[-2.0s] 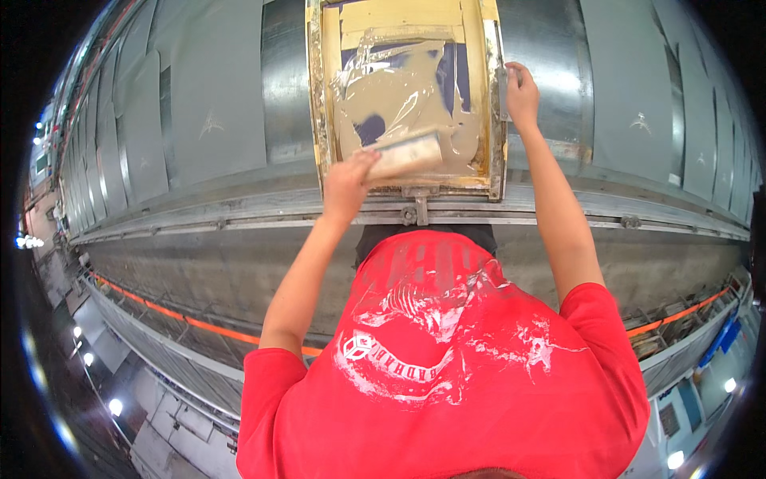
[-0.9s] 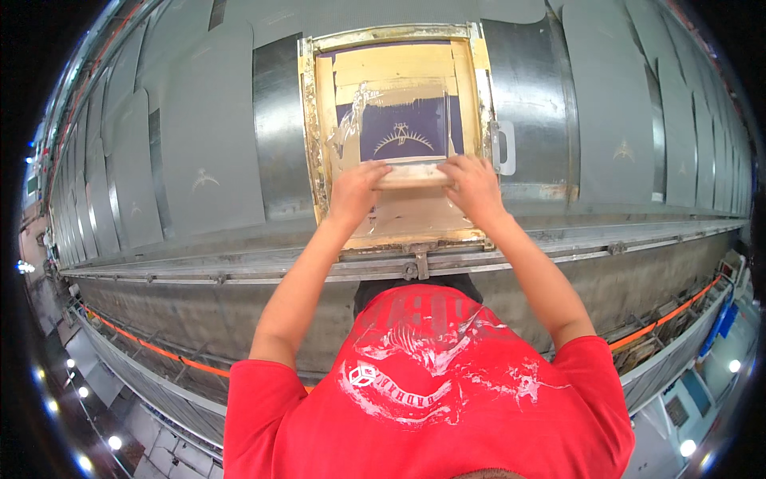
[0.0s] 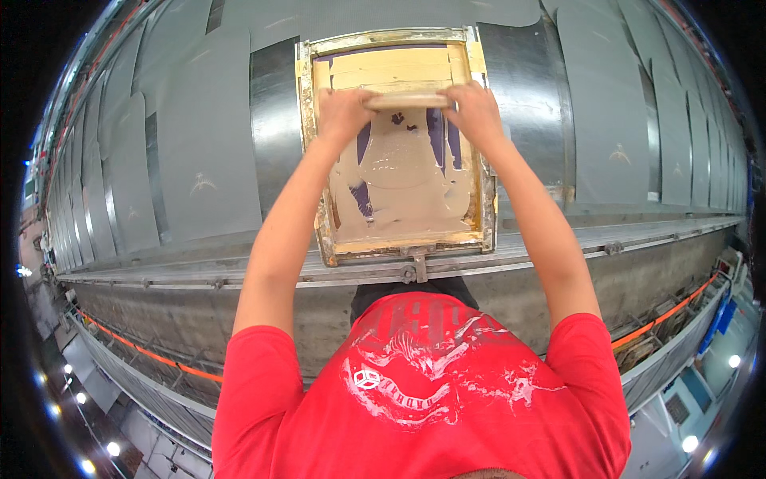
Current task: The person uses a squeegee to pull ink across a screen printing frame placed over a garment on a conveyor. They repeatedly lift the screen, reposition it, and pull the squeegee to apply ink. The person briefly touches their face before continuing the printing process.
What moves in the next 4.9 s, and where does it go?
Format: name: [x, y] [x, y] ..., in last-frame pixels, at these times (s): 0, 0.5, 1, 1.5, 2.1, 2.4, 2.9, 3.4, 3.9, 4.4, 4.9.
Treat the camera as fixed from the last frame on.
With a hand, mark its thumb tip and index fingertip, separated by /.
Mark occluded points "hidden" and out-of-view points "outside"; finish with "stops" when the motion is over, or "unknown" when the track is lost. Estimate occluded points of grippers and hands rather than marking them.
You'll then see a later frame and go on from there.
yellow screen printing frame: [397, 144] [397, 144] [397, 145] [222, 181] [225, 178] [221, 180] [213, 183] [213, 183] [213, 183] [213, 183] [222, 177]
wooden squeegee: [407, 102] [409, 202] [409, 211] [253, 232] [237, 234] [240, 252] [219, 152] [219, 177] [225, 218] [225, 163] [230, 221]
left hand: [371, 111]/[378, 99] [374, 209]/[384, 196] [375, 224]/[384, 204] [232, 252]/[232, 233] [216, 253]/[217, 238] [220, 264]/[221, 248] [199, 166]/[204, 153] [204, 191]/[207, 175] [210, 221]/[213, 209] [208, 176]/[212, 162] [211, 230]/[214, 217]
right hand: [445, 113]/[441, 96] [446, 214]/[440, 194] [504, 109]/[504, 107] [300, 143]/[306, 139] [280, 144]/[282, 139] [285, 150]/[292, 138] [240, 157]/[236, 140] [241, 183]/[231, 168] [249, 223]/[237, 208] [246, 165]/[241, 152] [286, 153]/[297, 139]

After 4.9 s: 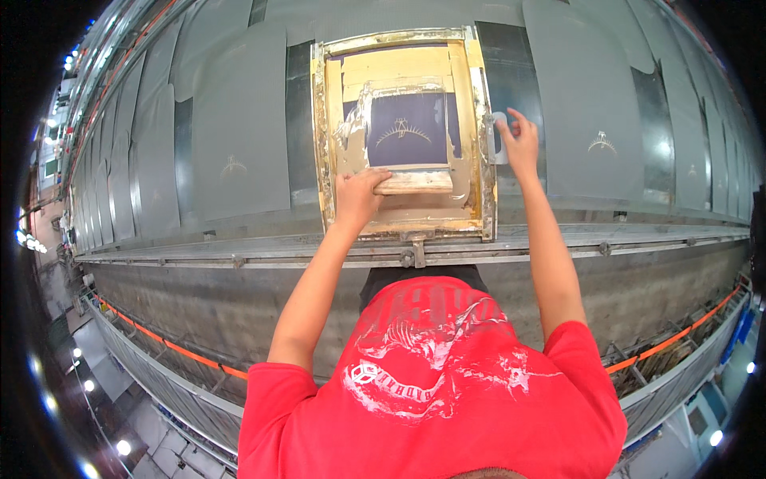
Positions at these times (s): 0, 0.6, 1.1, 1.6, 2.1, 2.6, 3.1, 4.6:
yellow screen printing frame: [405, 132] [380, 142] [385, 135] [388, 138] [387, 142] [387, 142] [387, 142] [341, 146]
wooden squeegee: [413, 182] [393, 199] [388, 199] [384, 196] [384, 129] [389, 110] [388, 187] [351, 202]
left hand: [378, 191]/[388, 175] [361, 219]/[369, 196] [354, 217]/[363, 195] [349, 211]/[362, 192] [351, 141]/[359, 122] [356, 123]/[366, 107] [358, 194]/[366, 178] [325, 221]/[330, 199]
right hand: [499, 122]/[506, 112] [474, 117]/[473, 114] [469, 122]/[468, 118] [467, 128]/[474, 122] [421, 139]/[417, 125] [423, 120]/[418, 105] [425, 196]/[416, 174] [427, 114]/[429, 112]

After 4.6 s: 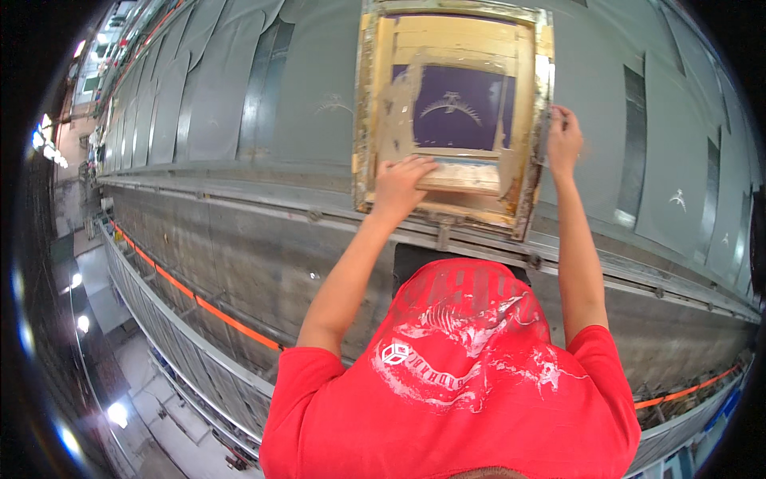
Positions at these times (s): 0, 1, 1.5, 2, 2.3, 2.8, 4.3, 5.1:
yellow screen printing frame: [452, 114] [427, 118] [424, 116] [424, 116] [424, 116] [424, 116] [293, 115] [301, 120]
wooden squeegee: [457, 176] [421, 178] [439, 101] [435, 93] [434, 115] [435, 88] [287, 163] [279, 180]
left hand: [421, 189]/[435, 166] [387, 184]/[400, 165] [403, 106]/[413, 94] [400, 99]/[409, 86] [399, 120]/[409, 105] [402, 94]/[410, 79] [267, 173]/[271, 157] [257, 189]/[261, 175]
right hand: [556, 110]/[554, 108] [517, 118]/[522, 112] [470, 119]/[469, 101] [470, 110]/[469, 94] [468, 133]/[464, 114] [471, 100]/[469, 84] [348, 98]/[354, 97] [342, 102]/[347, 99]

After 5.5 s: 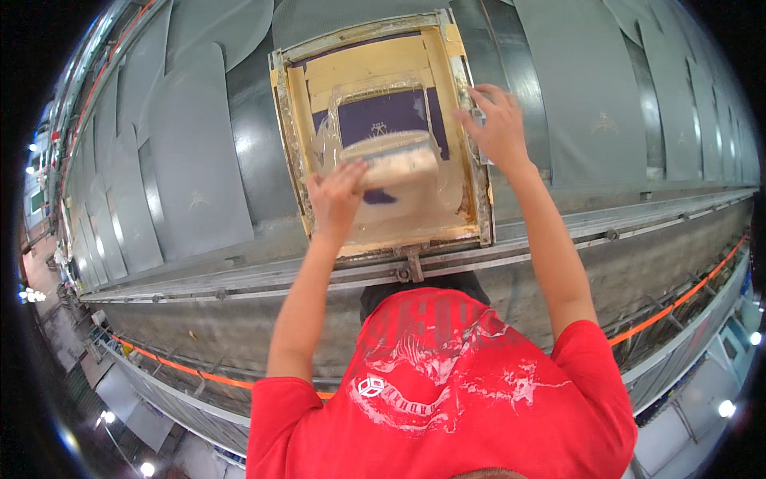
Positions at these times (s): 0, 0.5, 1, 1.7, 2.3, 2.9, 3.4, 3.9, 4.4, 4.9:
yellow screen printing frame: [381, 135] [381, 135] [381, 135] [381, 135] [381, 135] [308, 140] [223, 186] [226, 189] [215, 191] [215, 191]
wooden squeegee: [390, 162] [391, 162] [388, 99] [389, 89] [402, 190] [317, 208] [227, 241] [229, 262] [199, 168] [211, 221]
left hand: [356, 182]/[365, 165] [357, 180]/[363, 160] [353, 113]/[357, 99] [355, 104]/[361, 89] [369, 201]/[376, 187] [297, 224]/[295, 205] [216, 253]/[213, 239] [218, 273]/[214, 263] [187, 180]/[188, 169] [200, 230]/[198, 220]
right hand: [459, 112]/[468, 88] [432, 175]/[424, 153] [428, 104]/[421, 89] [431, 94]/[421, 79] [470, 149]/[474, 126] [399, 95]/[402, 91] [261, 155]/[267, 150] [263, 150]/[270, 144] [218, 170]/[215, 153] [234, 230]/[223, 215]

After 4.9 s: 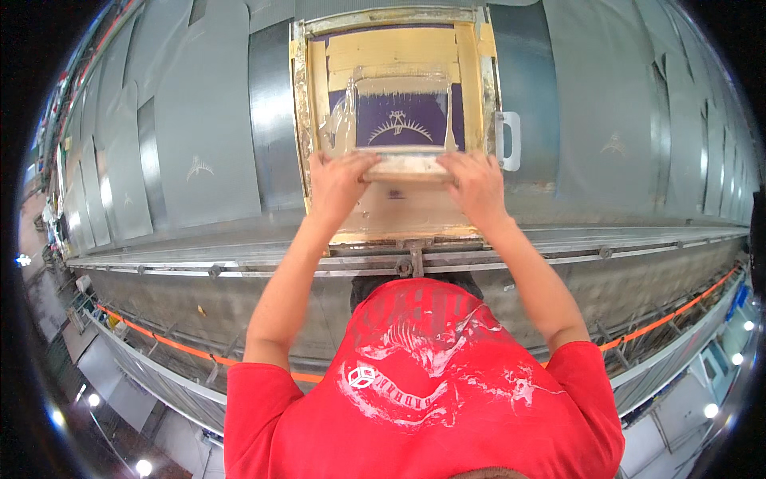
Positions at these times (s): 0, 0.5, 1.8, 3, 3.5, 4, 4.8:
yellow screen printing frame: [400, 127] [400, 127] [400, 127] [353, 125] [353, 125] [343, 126] [343, 126]
wooden squeegee: [405, 165] [408, 152] [392, 87] [359, 211] [352, 197] [354, 100] [356, 125]
left hand: [365, 174]/[377, 158] [371, 164]/[379, 144] [353, 109]/[360, 89] [320, 235]/[329, 212] [313, 219]/[324, 196] [307, 113]/[319, 94] [306, 141]/[318, 117]
right hand: [448, 185]/[442, 161] [449, 171]/[444, 148] [498, 113]/[505, 103] [483, 101]/[481, 96] [477, 103]/[481, 95] [402, 118]/[396, 92] [405, 146]/[397, 117]

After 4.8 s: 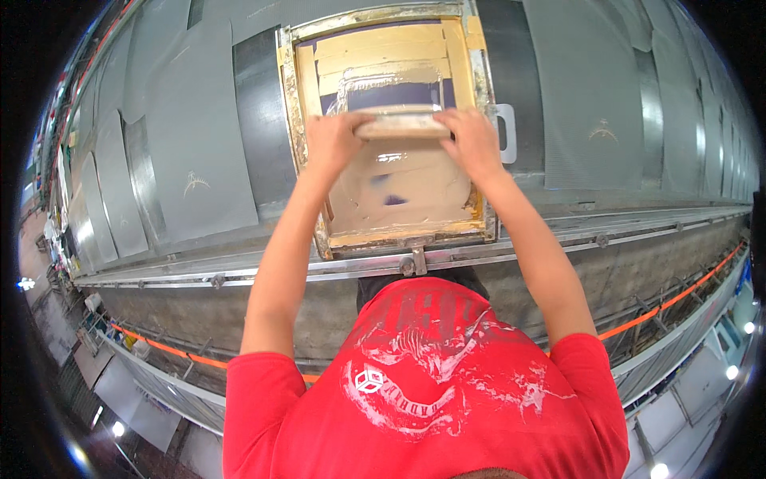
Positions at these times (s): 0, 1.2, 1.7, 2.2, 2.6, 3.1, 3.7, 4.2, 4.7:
wooden squeegee: [403, 125] [399, 144] [391, 135] [403, 204] [398, 206] [398, 257] [333, 212] [373, 203] [374, 215]
left hand: [358, 138]/[368, 118] [361, 158]/[367, 140] [354, 153]/[364, 133] [370, 221]/[385, 196] [379, 230]/[390, 204] [371, 267]/[390, 246] [344, 222]/[335, 213] [397, 280]/[378, 265] outside/[639, 400]
right hand: [445, 141]/[438, 117] [481, 141]/[491, 118] [499, 88]/[499, 84] [499, 95]/[495, 91] [495, 105]/[493, 99] [481, 103]/[486, 94] [417, 253]/[417, 240] [390, 225]/[391, 216] [396, 237]/[394, 220]

